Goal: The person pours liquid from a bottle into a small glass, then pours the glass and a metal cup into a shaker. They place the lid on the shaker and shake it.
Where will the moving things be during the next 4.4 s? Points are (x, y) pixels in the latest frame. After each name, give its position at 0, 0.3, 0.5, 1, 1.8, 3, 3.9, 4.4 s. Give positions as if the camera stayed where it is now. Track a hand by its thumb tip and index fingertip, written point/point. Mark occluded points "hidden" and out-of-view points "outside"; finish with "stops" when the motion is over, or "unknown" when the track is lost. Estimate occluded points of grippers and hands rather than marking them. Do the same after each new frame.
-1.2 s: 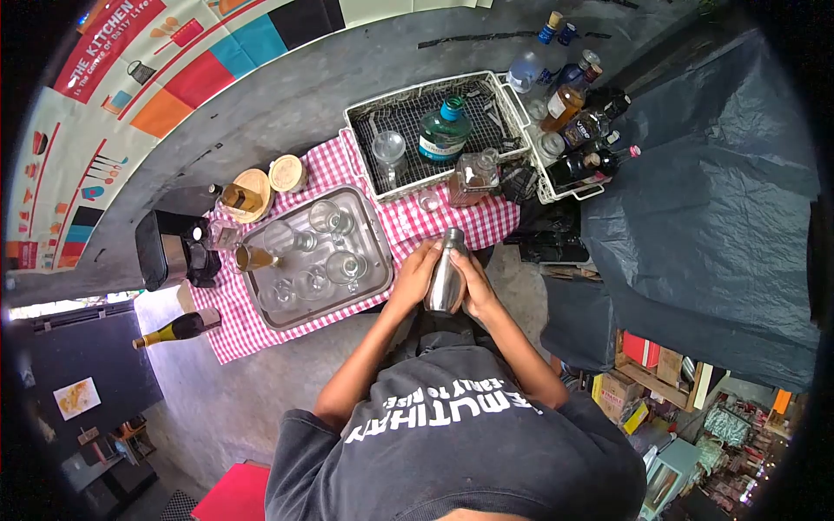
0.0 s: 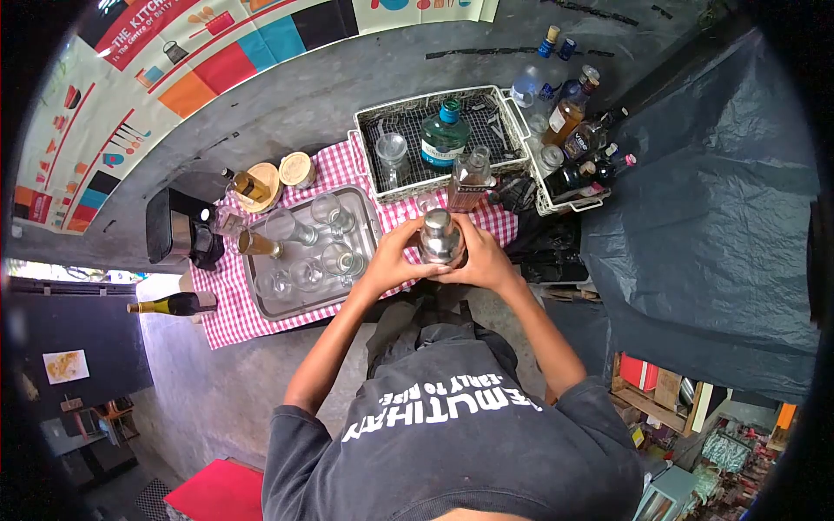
stainless steel cocktail shaker: (440, 241) (446, 263) (449, 267) (453, 239) (440, 233) (443, 235) (442, 242) (438, 264)
left hand: (442, 268)/(433, 221) (446, 242)/(443, 251) (448, 238)/(440, 259) (454, 267)/(443, 214) (447, 262)/(431, 217) (450, 267)/(441, 219) (445, 273)/(437, 212) (439, 239)/(440, 255)
right hand: (435, 277)/(447, 221) (436, 260)/(444, 248) (444, 251)/(447, 262) (447, 272)/(453, 213) (437, 273)/(451, 208) (442, 277)/(456, 212) (442, 275)/(451, 210) (443, 253)/(449, 242)

